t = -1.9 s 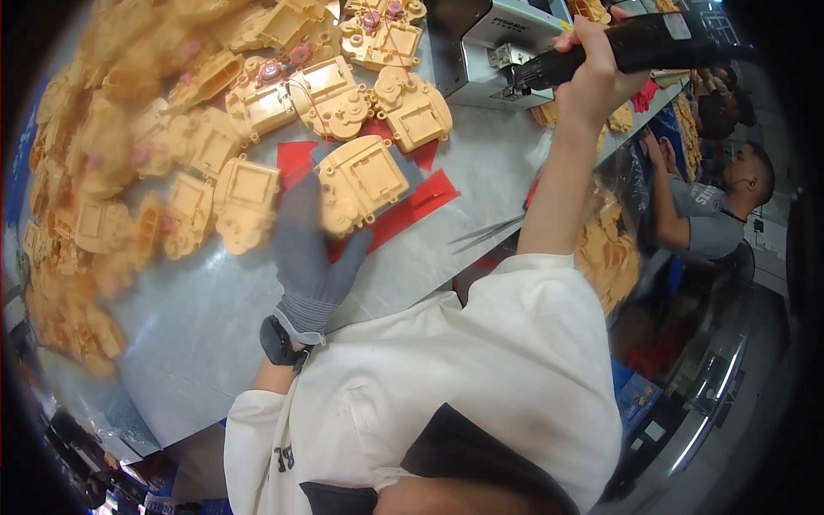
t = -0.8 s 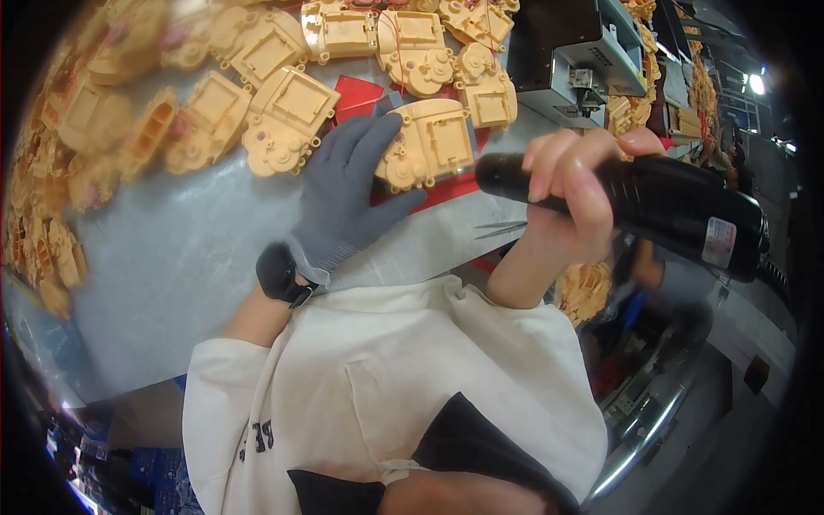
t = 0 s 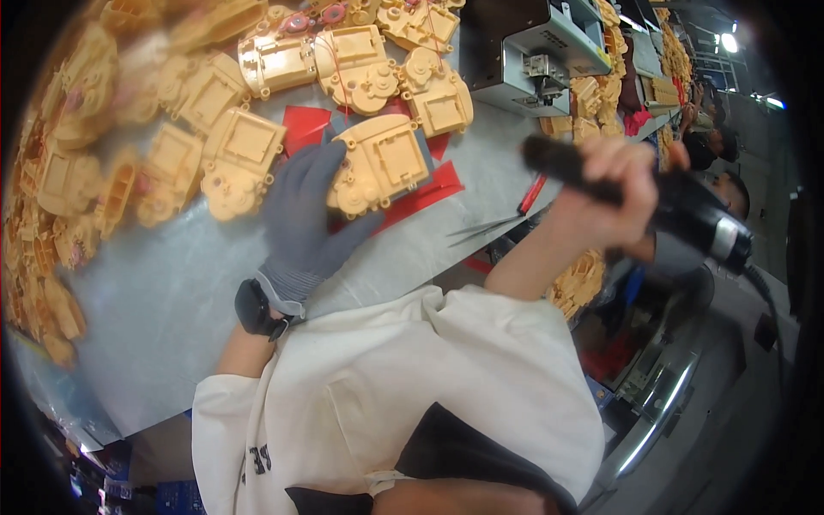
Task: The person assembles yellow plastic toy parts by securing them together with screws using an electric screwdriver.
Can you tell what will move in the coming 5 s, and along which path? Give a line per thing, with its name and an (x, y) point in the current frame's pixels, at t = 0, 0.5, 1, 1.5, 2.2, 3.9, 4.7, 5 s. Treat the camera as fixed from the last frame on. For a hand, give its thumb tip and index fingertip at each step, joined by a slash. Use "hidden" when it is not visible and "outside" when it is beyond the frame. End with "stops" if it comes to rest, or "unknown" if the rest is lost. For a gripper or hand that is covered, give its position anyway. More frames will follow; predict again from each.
black electric screwdriver: (644, 196) (630, 205) (528, 278) (478, 252) (656, 101) (648, 221) (611, 250) (610, 242)
yellow plastic toy housing: (379, 165) (381, 164) (379, 162) (377, 160) (377, 163) (362, 217) hidden hidden
yellow plastic toy housing: (116, 191) (116, 191) (116, 191) (116, 191) (116, 191) (116, 191) (119, 185) (120, 213)
left hand: (367, 210)/(340, 143) (372, 211)/(343, 142) (371, 214)/(345, 141) (373, 211)/(346, 138) (368, 211)/(337, 147) (345, 262)/(298, 182) (118, 221)/(79, 199) (95, 244)/(64, 194)
right hand: (638, 168)/(657, 142) (599, 176)/(655, 125) (476, 281)/(603, 188) (403, 246)/(456, 171) (623, 69)/(652, 66) (696, 233)/(721, 167) (656, 309)/(680, 184) (638, 273)/(647, 203)

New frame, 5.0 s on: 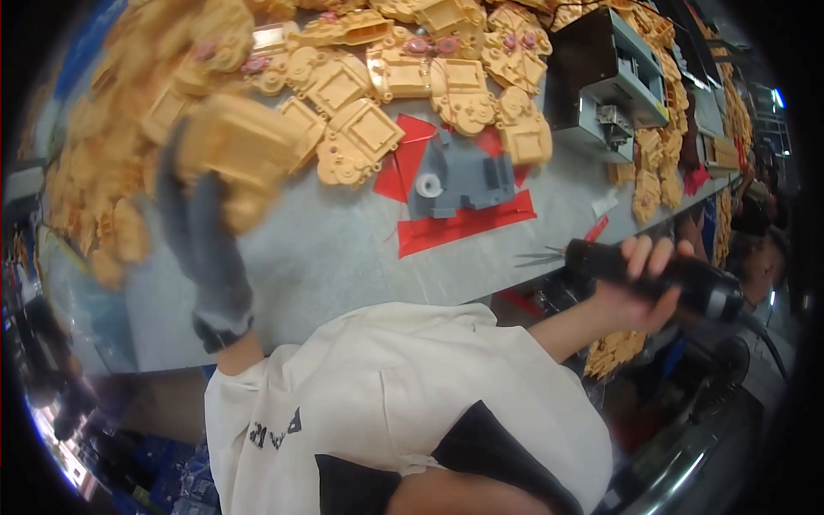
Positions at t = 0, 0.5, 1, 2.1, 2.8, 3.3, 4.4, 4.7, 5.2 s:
black electric screwdriver: (654, 273) (643, 248) (686, 249) (705, 148) (645, 223) (634, 200) (705, 157) (677, 191) (561, 229)
yellow plastic toy housing: (239, 154) (475, 177) stops
left hand: (213, 167)/(188, 121) (453, 168)/(475, 133) (453, 163)/(464, 121) (461, 215)/(448, 157) (446, 221)/(448, 155) (456, 225)/(453, 159) stops
right hand: (676, 303)/(688, 239) (658, 268)/(661, 204) (713, 268)/(716, 216) (709, 121)/(714, 121) (629, 244)/(649, 162) (616, 208)/(623, 140) (705, 129)/(714, 125) (672, 178)/(682, 147) (515, 251)/(550, 171)

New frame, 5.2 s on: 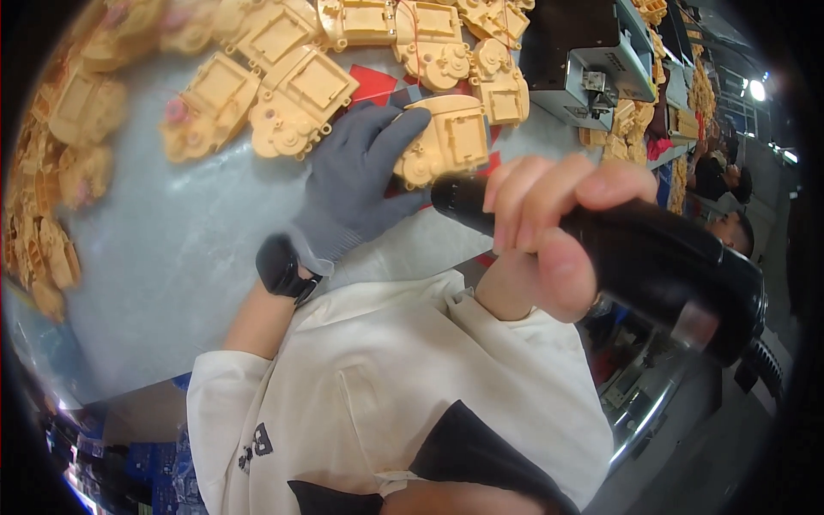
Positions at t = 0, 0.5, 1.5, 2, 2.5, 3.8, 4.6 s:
black electric screwdriver: (612, 251) (591, 253) (679, 214) (638, 73) (622, 139) (667, 259) (657, 241)
yellow plastic toy housing: (209, 107) (209, 107) (209, 107) (209, 107) (209, 107) (334, 157) (467, 133)
left hand: (420, 190)/(423, 115) (419, 188)/(418, 114) (425, 182)/(402, 98) (429, 186)/(403, 101) (432, 155)/(390, 77) (320, 197)/(298, 131) (449, 131)/(451, 41)
right hand: (547, 268)/(603, 174) (484, 249)/(546, 187) (638, 208)/(687, 127) (532, 43)/(554, 1) (583, 115)/(613, 59) (693, 264)/(699, 242) (678, 238)/(688, 212)

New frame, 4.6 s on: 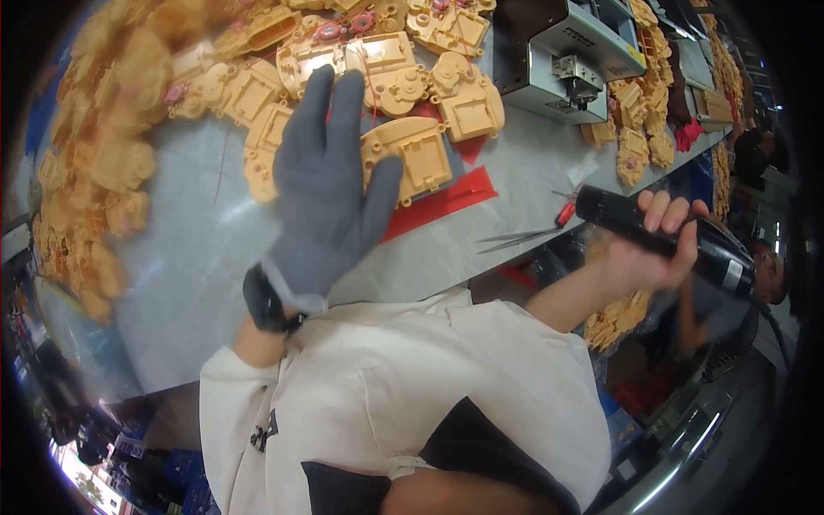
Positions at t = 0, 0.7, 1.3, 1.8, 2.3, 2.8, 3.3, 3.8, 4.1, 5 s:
black electric screwdriver: (667, 238) (687, 93) (589, 228) (535, 199) (722, 158) (628, 231) (496, 272) (415, 255) (481, 252) (696, 164)
left hand: (388, 159)/(356, 80) (408, 205)/(373, 147) (400, 209)/(374, 147) (403, 206)/(353, 136) (401, 213)/(367, 149) (401, 213)/(363, 146) (403, 212)/(374, 145) (404, 214)/(377, 142) (395, 217)/(365, 147) (403, 210)/(364, 142)
right hand: (693, 231)/(701, 196) (660, 60)/(673, 52) (543, 227)/(581, 132) (491, 200)/(524, 132) (729, 131)/(731, 108) (628, 253)/(668, 177) (453, 300)/(510, 212) (380, 275)/(404, 209) (399, 262)/(420, 182) (678, 129)/(707, 92)

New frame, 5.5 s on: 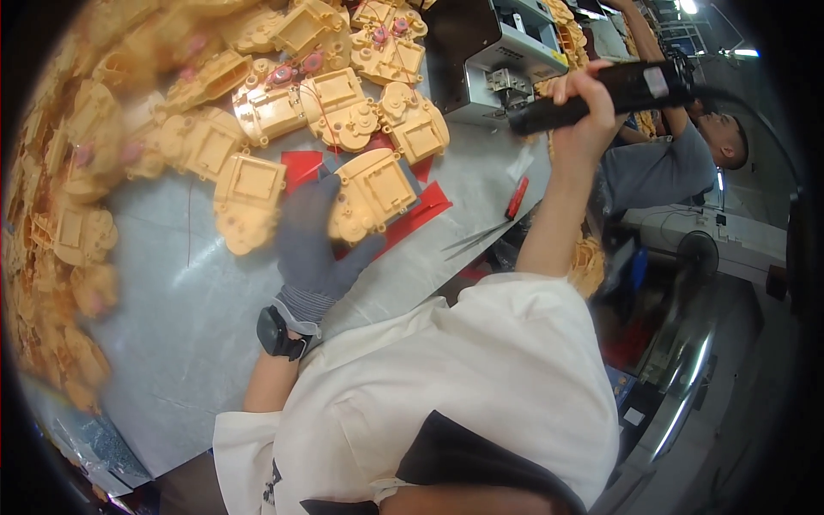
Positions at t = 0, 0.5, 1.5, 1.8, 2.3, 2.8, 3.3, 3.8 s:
black electric screwdriver: (605, 94) (533, 119) (482, 112) (621, 227) (550, 180) (582, 225) (552, 201) (531, 202)
yellow plastic toy housing: (371, 194) (372, 197) (357, 206) (207, 370) hidden hidden hidden hidden
yellow plastic toy housing: (247, 202) (247, 202) (247, 202) (247, 202) (247, 202) (257, 186) (252, 193) (294, 217)
left hand: (378, 234)/(334, 177) (376, 232)/(331, 180) (360, 220)/(317, 170) (221, 339)/(184, 275) (126, 479)/(111, 494) (291, 204)/(241, 159) (269, 214)/(236, 173) (301, 243)/(257, 186)
right hand: (579, 75)/(592, 65) (430, 129)/(442, 56) (410, 127)/(432, 83) (601, 220)/(627, 177) (538, 171)/(546, 142) (568, 213)/(581, 193) (532, 189)/(545, 171) (495, 182)/(519, 167)

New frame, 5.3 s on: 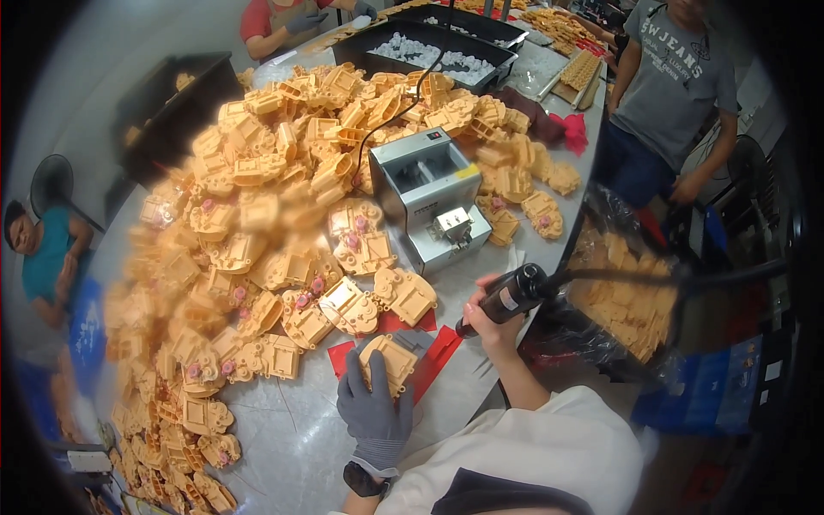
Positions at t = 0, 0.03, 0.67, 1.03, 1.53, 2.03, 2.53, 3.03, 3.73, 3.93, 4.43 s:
black electric screwdriver: (505, 299) (505, 299) (490, 269) (489, 267) (493, 285) (510, 288) (510, 287) (521, 198) (493, 177) (516, 233) (508, 193)
yellow plastic toy housing: (388, 364) (388, 365) (369, 359) (362, 358) (382, 362) (377, 362) (393, 353) (389, 363) stops
left hand: (406, 390)/(377, 356) (406, 390)/(377, 356) (387, 380)/(354, 346) (382, 376)/(350, 345) (395, 383)/(372, 352) (453, 429)/(416, 394) (418, 361)/(377, 335) (406, 385)/(365, 363) (401, 391)/(361, 367) (404, 385)/(364, 360) (405, 386)/(364, 363)
right hand: (465, 307)/(481, 283) (464, 307)/(480, 283) (456, 294)/(470, 271) (457, 290)/(471, 269) (461, 295)/(473, 273) (481, 291)/(493, 268) (484, 290)/(497, 267) (497, 185)/(511, 160) (463, 187)/(468, 166) (485, 241)/(488, 214) (479, 201)/(486, 189)

